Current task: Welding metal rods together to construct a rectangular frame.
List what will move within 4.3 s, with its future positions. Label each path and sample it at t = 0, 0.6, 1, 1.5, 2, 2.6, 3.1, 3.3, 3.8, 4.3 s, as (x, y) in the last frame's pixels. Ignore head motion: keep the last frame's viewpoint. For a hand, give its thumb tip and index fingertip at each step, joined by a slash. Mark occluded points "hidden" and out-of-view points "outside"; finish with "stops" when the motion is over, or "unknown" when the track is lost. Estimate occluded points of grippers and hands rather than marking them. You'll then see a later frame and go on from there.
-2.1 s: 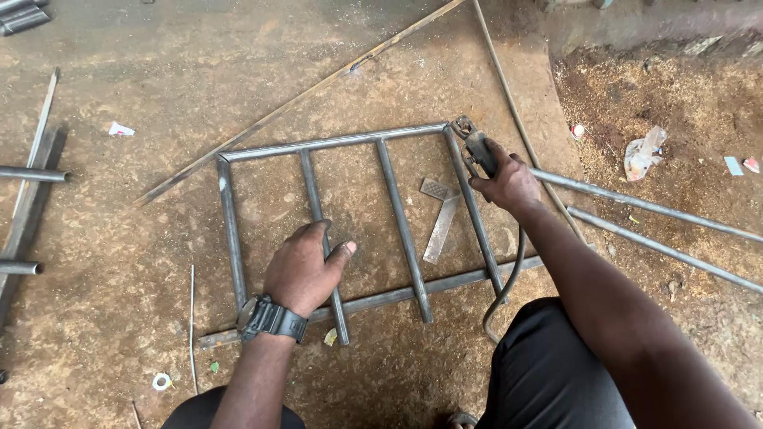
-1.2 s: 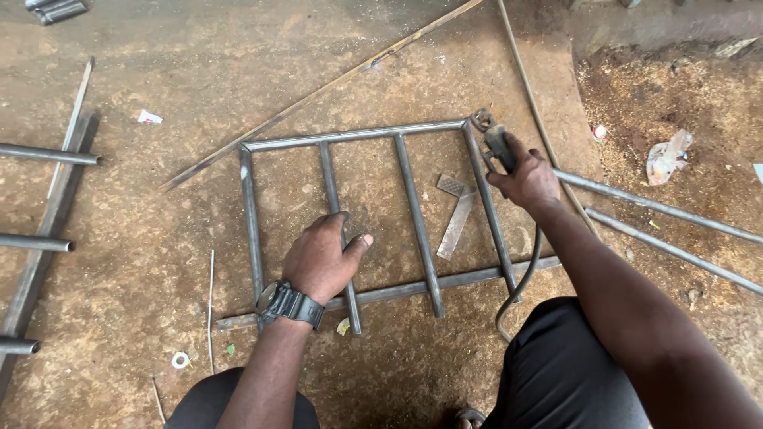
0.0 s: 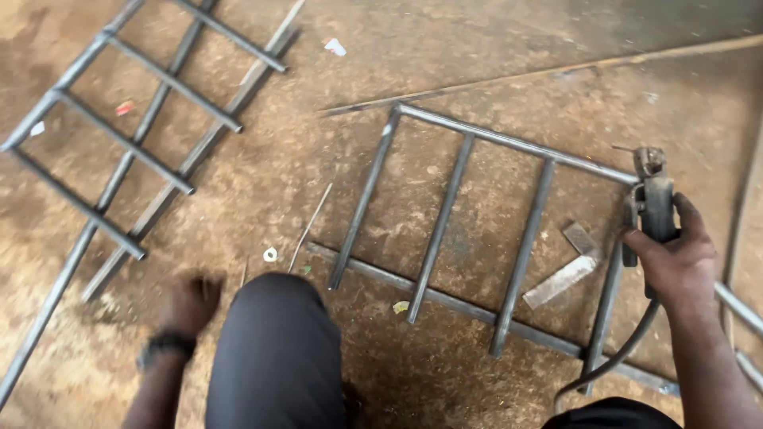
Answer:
welding electrode holder with cable: (655, 209) (500, 163) (513, 157) (642, 259) outside (703, 284) (708, 257) (697, 248) (688, 237) (671, 226)
long thin welding rod: (310, 225) (310, 225) (310, 225) (310, 225) (276, 184) (395, 184) (554, 123) (558, 166) (578, 180) (577, 178)
left hand: (226, 289)/(214, 287) (239, 374)/(230, 373) (239, 383)/(231, 381) (293, 247)/(279, 241) (333, 199)/(331, 202) (430, 148)/(441, 151) (516, 150)/(514, 147) (522, 187)/(519, 181) (538, 211)/(539, 209) (536, 215)/(540, 211)
right hand: (627, 233)/(677, 202) (480, 195)/(511, 152) (492, 190)/(522, 148) unknown

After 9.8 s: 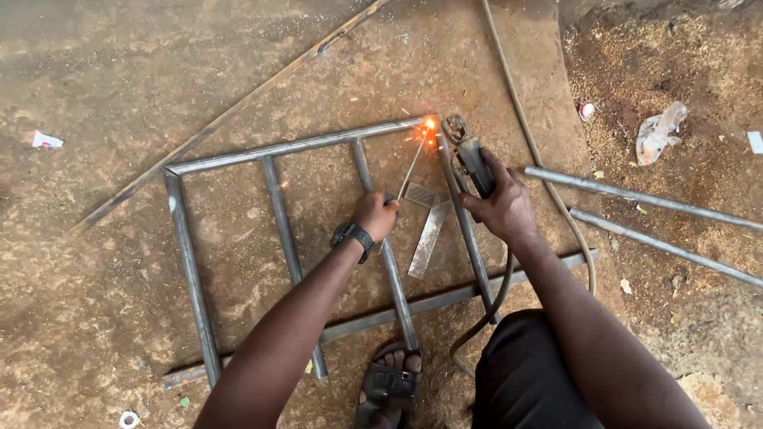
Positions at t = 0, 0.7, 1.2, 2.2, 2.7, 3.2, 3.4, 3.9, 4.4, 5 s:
welding electrode holder with cable: (472, 161) (472, 164) (455, 177) (450, 175) stops
long thin welding rod: (409, 174) (407, 179) (385, 182) (378, 187) stops
left hand: (397, 200)/(393, 207) (389, 199)/(393, 201) (375, 217)/(383, 223) (372, 225)/(378, 231) stops
right hand: (460, 202)/(487, 149) (459, 206)/(488, 150) (467, 207)/(469, 161) (465, 204)/(469, 167) (467, 203)/(470, 165) (460, 205)/(464, 162) stops

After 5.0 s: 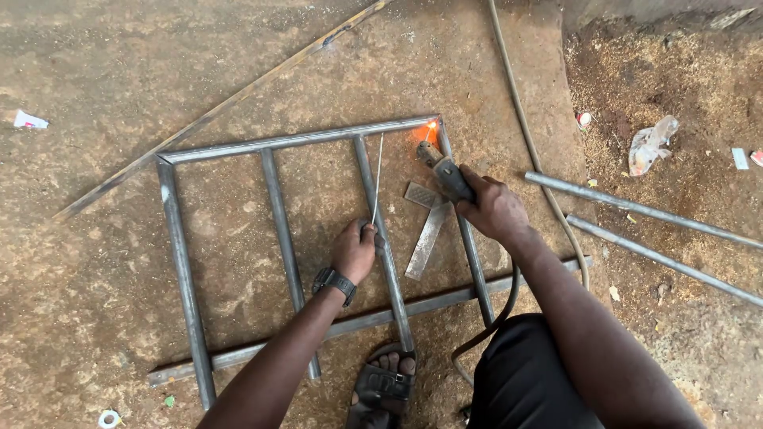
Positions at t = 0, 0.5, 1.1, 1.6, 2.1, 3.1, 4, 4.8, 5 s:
welding electrode holder with cable: (447, 175) (449, 173) (448, 180) (486, 165) (470, 157) (468, 161) stops
long thin welding rod: (378, 186) (377, 186) (382, 182) (401, 161) (398, 163) (399, 165) hidden (403, 166) (404, 163)
left hand: (370, 225)/(375, 231) (371, 226)/(377, 230) (372, 221)/(371, 226) (379, 185)/(372, 182) (377, 186)/(374, 184) (379, 182)/(381, 187) (387, 187)/(383, 191) stops
right hand: (463, 207)/(464, 166) (463, 205)/(465, 164) (457, 208)/(467, 177) (498, 171)/(504, 150) (457, 189)/(488, 148) (456, 194)/(484, 153) (458, 190)/(474, 147) (452, 196)/(481, 153) (452, 197)/(482, 153)

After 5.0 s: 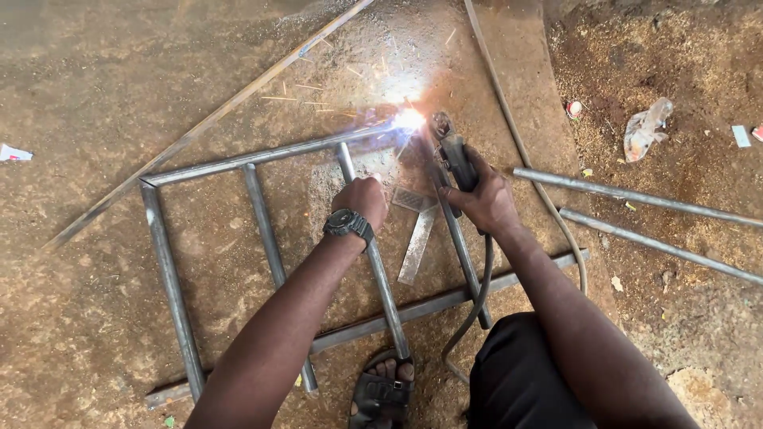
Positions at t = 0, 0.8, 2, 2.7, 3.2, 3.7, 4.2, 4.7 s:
long thin welding rod: (393, 162) (393, 162) hidden (383, 165) (384, 171) (385, 174) stops
left hand: (376, 192)/(375, 197) (373, 191)/(375, 190) (383, 202)/(376, 198) (368, 193)/(368, 198) (370, 213)/(368, 212) stops
right hand: (444, 194)/(472, 146) (448, 194)/(475, 147) (449, 194)/(458, 145) (446, 195)/(471, 146) (453, 182)/(479, 148) (450, 183)/(476, 149) stops

